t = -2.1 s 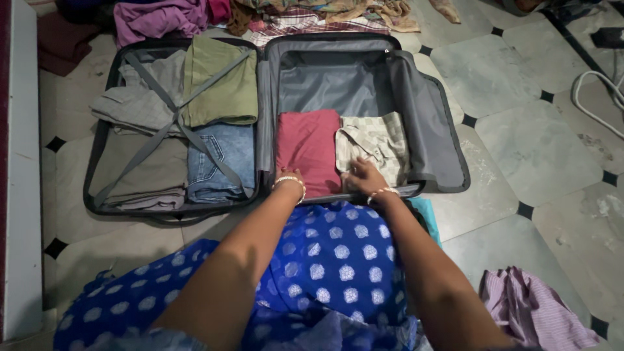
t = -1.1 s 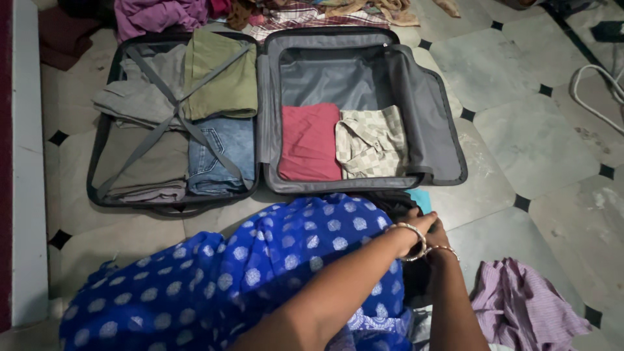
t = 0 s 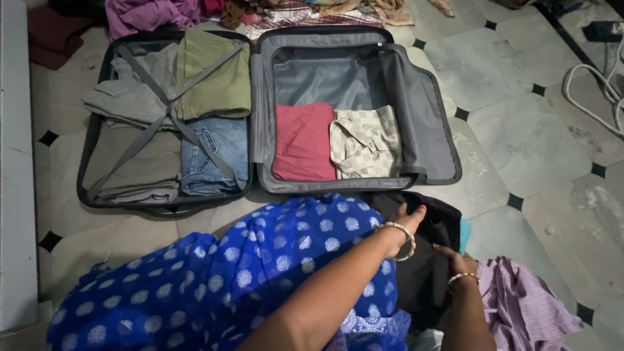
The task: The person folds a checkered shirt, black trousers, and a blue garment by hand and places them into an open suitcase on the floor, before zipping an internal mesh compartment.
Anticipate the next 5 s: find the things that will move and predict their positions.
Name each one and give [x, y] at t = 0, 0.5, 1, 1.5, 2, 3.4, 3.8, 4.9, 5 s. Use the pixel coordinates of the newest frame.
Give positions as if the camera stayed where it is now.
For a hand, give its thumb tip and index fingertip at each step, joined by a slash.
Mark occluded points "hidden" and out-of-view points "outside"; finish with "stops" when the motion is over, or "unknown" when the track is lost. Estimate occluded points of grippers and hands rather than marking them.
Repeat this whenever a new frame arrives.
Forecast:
black folded trousers: [425, 258] [434, 256] [435, 256] [437, 257] [439, 257] [402, 231] [361, 242] [392, 196] [391, 175]
left hand: [425, 206]/[403, 202] [425, 206]/[404, 203] [429, 206]/[407, 202] [427, 209]/[408, 205] [425, 210]/[407, 205] [340, 212]/[352, 199] [322, 228]/[322, 209] [347, 208]/[339, 157] [351, 188]/[342, 137]
right hand: [437, 246]/[444, 247] [452, 255]/[499, 256] [447, 245]/[478, 252] [465, 250]/[465, 259] [457, 255]/[457, 261] [475, 205]/[463, 215] [405, 223]/[404, 214] [435, 190]/[436, 162] [435, 170]/[435, 142]

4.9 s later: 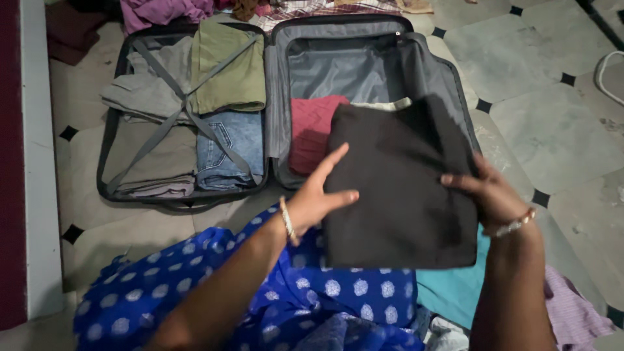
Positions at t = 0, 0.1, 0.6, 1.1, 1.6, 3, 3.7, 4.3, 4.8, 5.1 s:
black folded trousers: [402, 187] [401, 166] [394, 116] [368, 129] [365, 130] [364, 138] [365, 140] [350, 139] [353, 143] [350, 139]
left hand: [356, 198]/[348, 147] [360, 178]/[352, 127] [359, 123]/[351, 85] [346, 165]/[340, 131] [349, 181]/[345, 146] [341, 185]/[343, 181] [322, 144]/[315, 137] [331, 168]/[314, 171] [339, 174]/[325, 175] [337, 162]/[321, 166]
right hand: [447, 181]/[448, 152] [447, 161]/[448, 132] [429, 107]/[446, 90] [395, 129]/[414, 106] [398, 134]/[412, 118] [390, 151]/[414, 134] [391, 145]/[394, 148] [387, 149]/[384, 148] [385, 132]/[386, 139] [388, 126]/[392, 129]

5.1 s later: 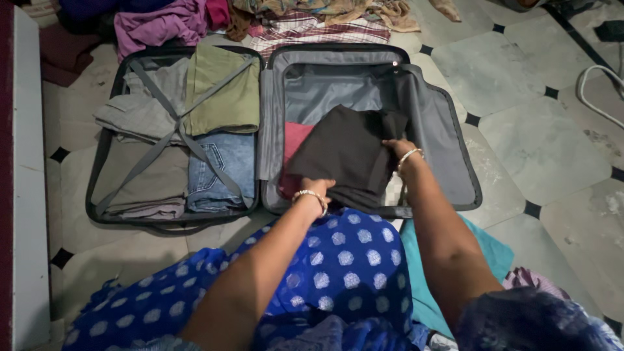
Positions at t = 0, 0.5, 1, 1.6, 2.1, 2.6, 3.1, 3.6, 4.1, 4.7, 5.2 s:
black folded trousers: [346, 154] [349, 106] [349, 93] [347, 95] [348, 92] [345, 100] [342, 101] [342, 96] [339, 131] stops
open suitcase: [262, 134] [262, 134] [262, 134] [262, 134] [262, 134] [262, 134] [262, 134] [262, 134] [262, 134] [261, 140] [259, 155]
left hand: [334, 179]/[318, 182] [310, 109]/[291, 101] [312, 95]/[297, 83] [309, 99]/[293, 86] [310, 96]/[294, 83] [314, 123]/[291, 109] [316, 120]/[309, 133] [315, 120]/[297, 114] [305, 160]/[297, 138] [297, 213]/[287, 206] [301, 237]/[294, 228]
right hand: [384, 141]/[387, 143] [388, 99]/[387, 106] [387, 96]/[383, 102] [383, 104]/[376, 105] [384, 99]/[381, 103] [368, 123]/[369, 125] [346, 128]/[353, 135] [341, 138]/[346, 127] [362, 141]/[374, 131] [378, 214]/[381, 215] [384, 226]/[388, 228]

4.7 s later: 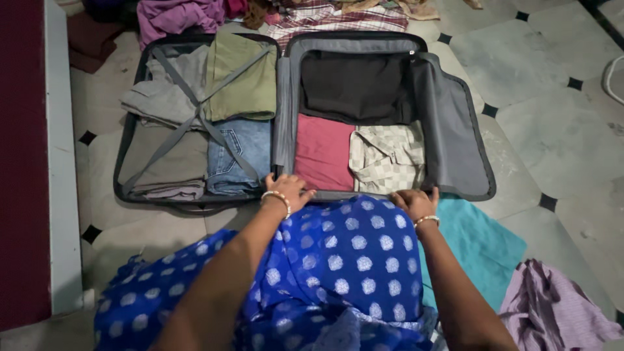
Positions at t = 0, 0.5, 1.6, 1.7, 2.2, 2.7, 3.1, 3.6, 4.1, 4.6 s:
turquoise folded garment: [470, 253] [470, 253] [467, 268] [467, 270] [481, 269] [534, 181] [372, 224] [375, 219] [384, 258] [383, 260]
open suitcase: [279, 119] [277, 134] [281, 138] stops
left hand: [313, 193]/[303, 187] [317, 217]/[310, 209] [314, 223]/[306, 214] [315, 223]/[306, 214] [313, 224]/[309, 215] [350, 198]/[361, 188] [320, 219]/[329, 214] [331, 232]/[332, 218] [328, 293]/[330, 251] [302, 205]/[300, 214]
right hand: [394, 196]/[396, 197] [399, 209]/[403, 211] [478, 263]/[472, 271] [475, 269]/[464, 280] [497, 261]/[506, 273] [564, 206]/[547, 189] [383, 240]/[389, 231] [466, 200]/[441, 203] [464, 282]/[459, 228] [462, 213]/[458, 200]

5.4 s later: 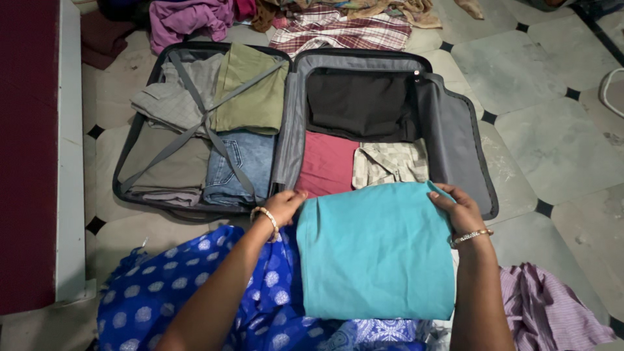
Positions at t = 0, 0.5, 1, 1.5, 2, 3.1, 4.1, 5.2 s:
turquoise folded garment: [375, 252] [376, 252] [376, 251] [392, 245] [391, 146] [367, 90] [365, 99] [369, 108]
left hand: [306, 192]/[302, 204] [280, 175]/[281, 188] [311, 225]/[288, 204] [333, 259]/[331, 216] [339, 161]/[335, 129] [342, 124]/[334, 108] [322, 147]/[333, 120] [329, 213]/[323, 185]
right hand: [433, 195]/[432, 188] [442, 195]/[441, 189] [437, 223]/[437, 226] [439, 230]/[477, 202] [440, 129]/[438, 110] [383, 125]/[398, 104] [341, 143]/[358, 119] [383, 193]/[404, 169]

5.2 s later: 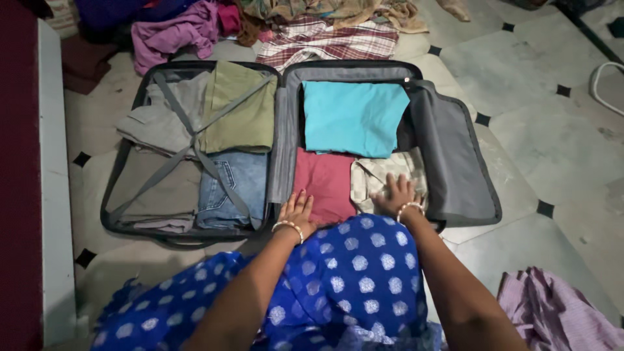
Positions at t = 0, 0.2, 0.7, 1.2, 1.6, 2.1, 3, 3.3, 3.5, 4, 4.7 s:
grey suitcase divider flap: [455, 156] [455, 156] [455, 156] [455, 156] [455, 156] [451, 152] [446, 150] [446, 149] [445, 146] [431, 140] [399, 152]
left hand: [318, 222]/[311, 195] [313, 223]/[308, 199] [309, 222]/[306, 203] [309, 223]/[306, 205] [307, 222]/[306, 204] [308, 222]/[306, 205] [308, 223]/[306, 206] [307, 222]/[305, 205] [308, 222]/[306, 206] [309, 225]/[306, 206] [354, 181]/[336, 173]
right hand: [371, 198]/[391, 172] [372, 199]/[389, 175] [412, 202]/[424, 187] [474, 213]/[503, 216] [470, 213]/[479, 218] [471, 208]/[458, 209] [488, 189]/[480, 190] [488, 176]/[482, 175] [477, 169]/[473, 166] [410, 171]/[402, 166] [329, 221]/[332, 209]

